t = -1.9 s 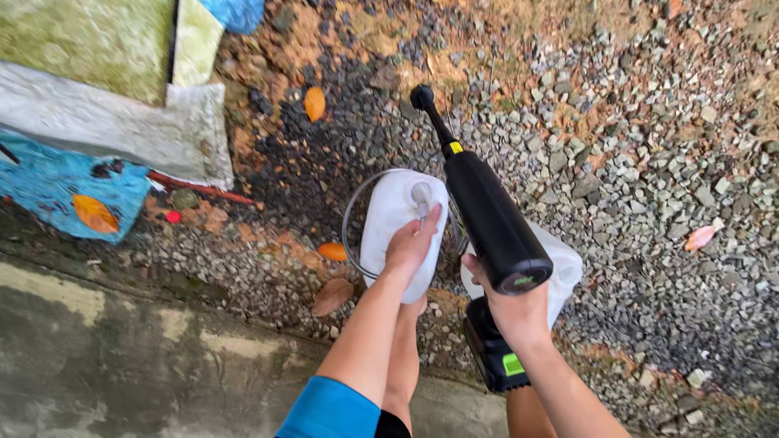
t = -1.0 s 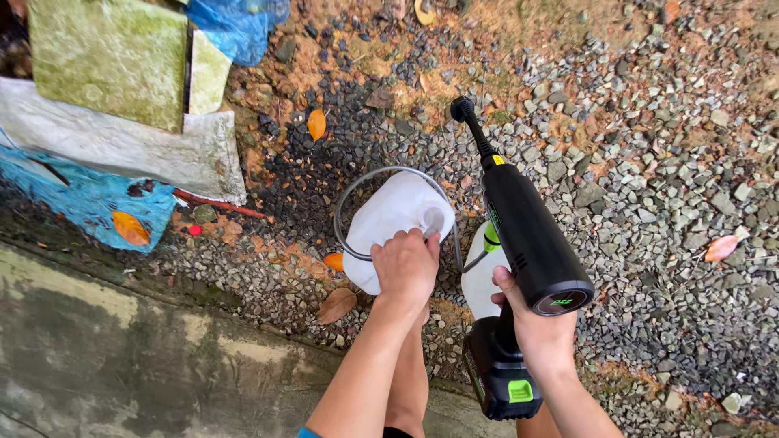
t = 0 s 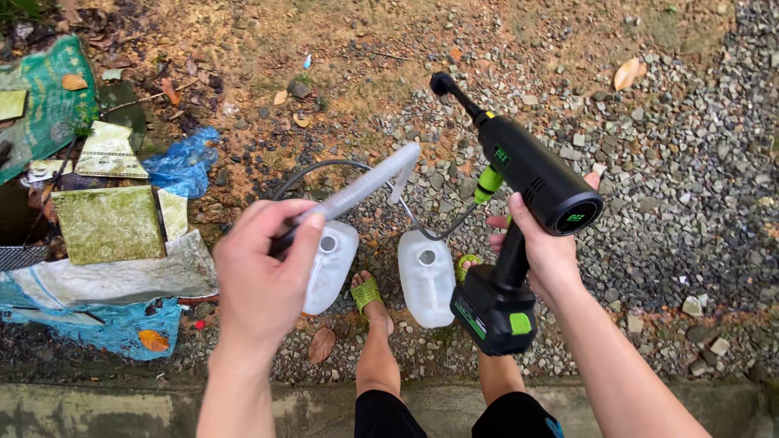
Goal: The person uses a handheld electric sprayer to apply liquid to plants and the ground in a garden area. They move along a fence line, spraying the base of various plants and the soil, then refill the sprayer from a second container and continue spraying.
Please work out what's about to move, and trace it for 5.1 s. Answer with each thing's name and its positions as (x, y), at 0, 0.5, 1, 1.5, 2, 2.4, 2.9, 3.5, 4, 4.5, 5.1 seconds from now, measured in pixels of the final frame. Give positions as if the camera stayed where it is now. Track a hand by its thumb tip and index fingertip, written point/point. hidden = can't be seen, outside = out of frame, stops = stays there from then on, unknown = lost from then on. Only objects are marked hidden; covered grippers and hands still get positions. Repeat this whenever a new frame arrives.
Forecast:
black cordless sprayer gun: (531, 183) (529, 204) (519, 189) (487, 202) (492, 199) (485, 205) (435, 230) (449, 232) (441, 230) (437, 239) (383, 274)
white plastic jug: (427, 277) (427, 277) (427, 277) (427, 277) (427, 277) (427, 277) (427, 277) (427, 277) (427, 277) (427, 277) (363, 326)
gray intake hose: (319, 165) (351, 206) (328, 221) (327, 241) (329, 240) (330, 243) (359, 266) (381, 257) (375, 258) (373, 260) (299, 321)
left hand: (318, 219)/(313, 207) (373, 299)/(371, 281) (369, 313)/(369, 299) (361, 322)/(366, 312) (368, 320)/(371, 310) (369, 320)/(369, 309) (418, 272)/(413, 273) (433, 264)/(424, 274) (437, 291)/(426, 291) (434, 287)/(438, 297) (365, 328)/(365, 342)
right hand: (512, 199)/(514, 199) (506, 220)/(510, 218) (496, 208)/(509, 201) (470, 228)/(480, 226) (474, 225)/(482, 217) (468, 233)/(477, 232) (446, 260)/(464, 256) (445, 260)/(456, 248) (436, 259)/(446, 246) (435, 270)/(449, 262) (435, 305)/(429, 286)

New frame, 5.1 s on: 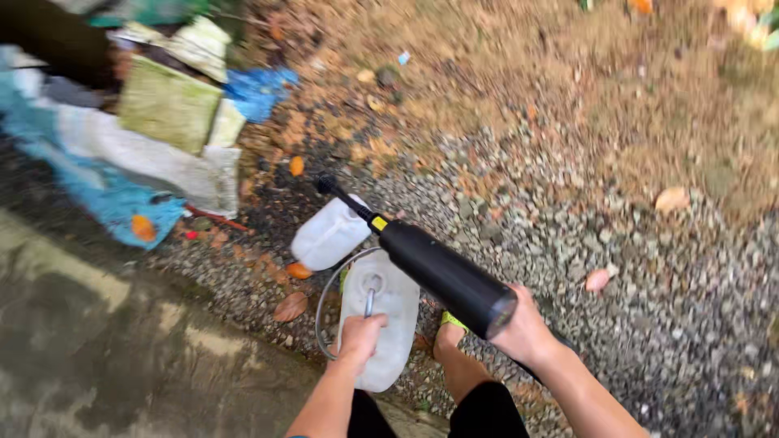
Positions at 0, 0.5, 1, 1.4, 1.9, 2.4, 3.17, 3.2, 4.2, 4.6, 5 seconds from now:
black cordless sprayer gun: (441, 275) (202, 333) outside outside outside outside outside outside outside outside outside
white plastic jug: (380, 316) (246, 401) outside outside outside outside outside outside outside outside outside
gray intake hose: (329, 282) outside outside outside outside outside outside outside outside outside outside
left hand: (384, 318)/(378, 331) (230, 390)/(227, 410) outside outside outside outside outside outside outside outside outside
right hand: (477, 323)/(479, 304) (242, 377)/(249, 334) (34, 363)/(45, 336) outside/(7, 303) outside outside outside outside outside outside outside

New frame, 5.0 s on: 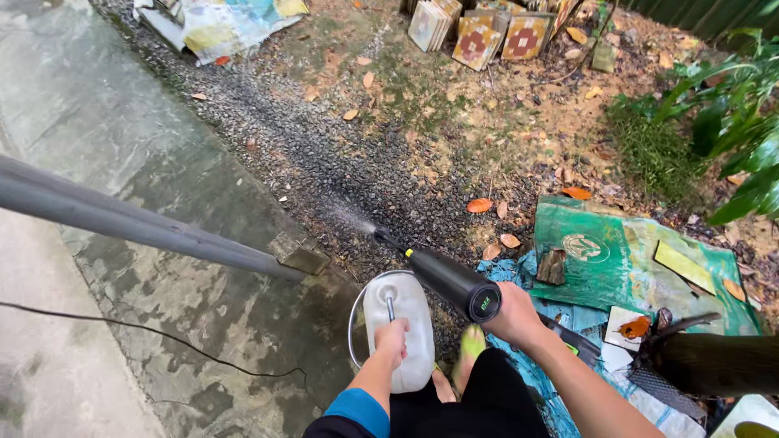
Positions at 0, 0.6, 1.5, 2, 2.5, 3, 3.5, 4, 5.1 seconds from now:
black cordless sprayer gun: (452, 283) (538, 269) (569, 204) (475, 76) (409, 35) outside outside outside outside
white plastic jug: (399, 330) (438, 283) (483, 229) (428, 129) (379, 108) (343, 45) (326, 2) outside outside
gray intake hose: (369, 283) (435, 233) (474, 191) (428, 92) (369, 81) (330, 27) outside outside outside
left hand: (412, 320)/(406, 328) (453, 282)/(447, 285) (491, 225)/(484, 223) (435, 120)/(430, 124) (378, 98)/(375, 102) (343, 44)/(336, 49) outside outside outside
right hand: (479, 314)/(484, 309) (528, 287)/(546, 287) (564, 229)/(575, 226) (475, 91)/(485, 86) (417, 46)/(423, 45) outside outside outside outside

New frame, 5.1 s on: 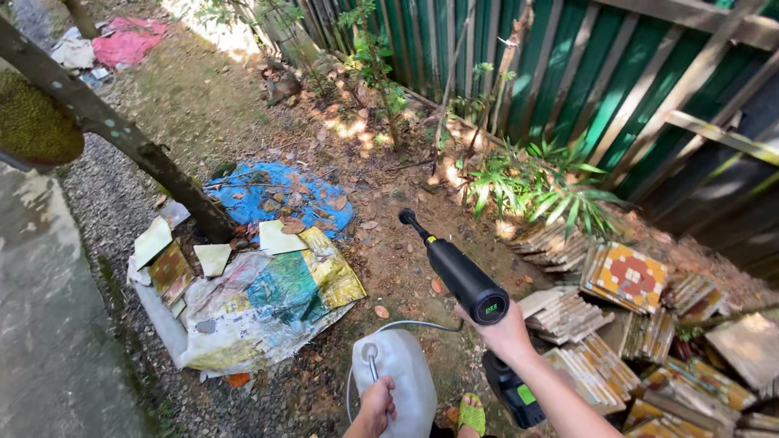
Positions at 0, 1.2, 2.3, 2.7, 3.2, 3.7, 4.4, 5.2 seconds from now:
black cordless sprayer gun: (465, 279) (381, 167) (384, 69) (355, 57) (326, 51) (321, 52) (303, 25) (274, 21)
white plastic jug: (394, 382) (344, 251) (351, 146) (329, 123) (308, 128) (306, 124) (294, 89) (269, 79)
gray intake hose: (385, 327) (337, 214) (342, 119) (320, 102) (300, 107) (297, 106) (283, 70) (256, 64)
left hand: (399, 369)/(395, 377) (353, 242)/(349, 246) (357, 139)/(355, 142) (337, 118)/(333, 120) (316, 123)/(314, 125) (312, 120)/(310, 122) (298, 85)/(295, 87) (274, 77)/(274, 78)
right hand: (456, 309)/(472, 300) (388, 184)/(395, 179) (386, 80)/(394, 77) (355, 64)/(363, 64) (329, 61)/(334, 55) (323, 61)/(329, 54) (308, 33)/(312, 27) (279, 28)/(284, 23)

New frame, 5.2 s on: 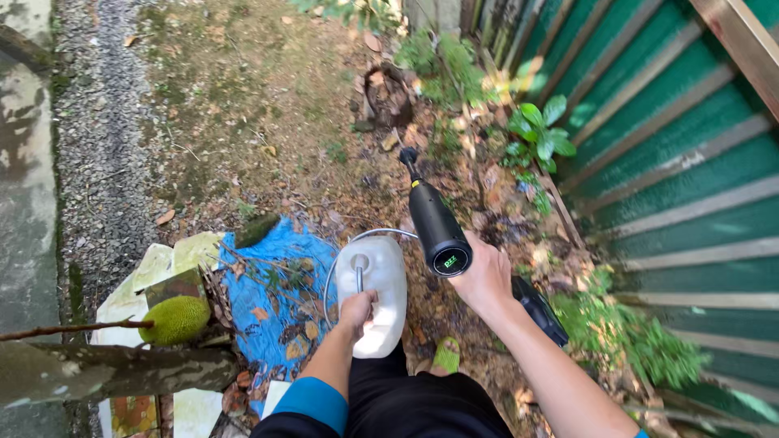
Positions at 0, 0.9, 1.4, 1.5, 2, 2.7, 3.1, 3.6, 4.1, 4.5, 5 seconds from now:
black cordless sprayer gun: (437, 226) (375, 129) (347, 83) (325, 61) (245, 6) outside outside outside outside outside outside
white plastic jug: (371, 294) (319, 235) (296, 168) (280, 145) (220, 109) (193, 82) (199, 63) (208, 10) outside outside outside
gray intake hose: (359, 237) (305, 186) (281, 123) (260, 102) (191, 67) (187, 40) (197, 26) outside outside outside outside
left hand: (382, 290)/(380, 297) (331, 224)/(330, 230) (308, 160)/(303, 165) (290, 141)/(286, 145) (229, 103)/(226, 106) (204, 74)/(197, 77) (209, 55)/(204, 59) (220, 7)/(213, 8) outside outside outside
right hand: (441, 260)/(455, 242) (380, 155)/(391, 143) (350, 106)/(363, 93) (335, 84)/(340, 72) (257, 25)/(266, 21) outside outside outside outside outside outside

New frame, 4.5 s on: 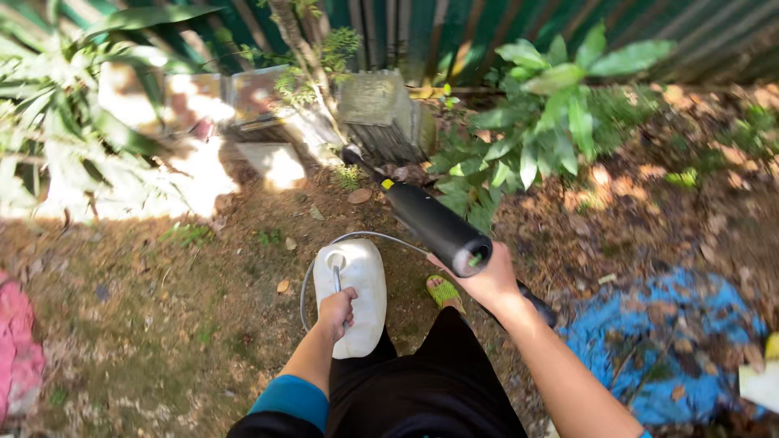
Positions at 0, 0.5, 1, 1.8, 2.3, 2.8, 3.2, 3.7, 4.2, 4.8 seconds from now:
black cordless sprayer gun: (436, 226) (472, 330) (415, 401) outside outside outside outside outside outside outside
white plastic jug: (351, 297) (344, 328) (319, 392) outside outside outside outside outside outside outside
gray intake hose: (341, 237) (342, 269) (319, 328) (266, 403) (240, 405) (231, 426) outside outside outside outside
left hand: (360, 288)/(355, 294) (360, 318)/(355, 323) (338, 383)/(331, 388) outside outside outside outside outside outside outside
right hand: (435, 263)/(452, 245) (451, 362)/(481, 347) outside/(431, 434) outside outside outside outside outside outside outside

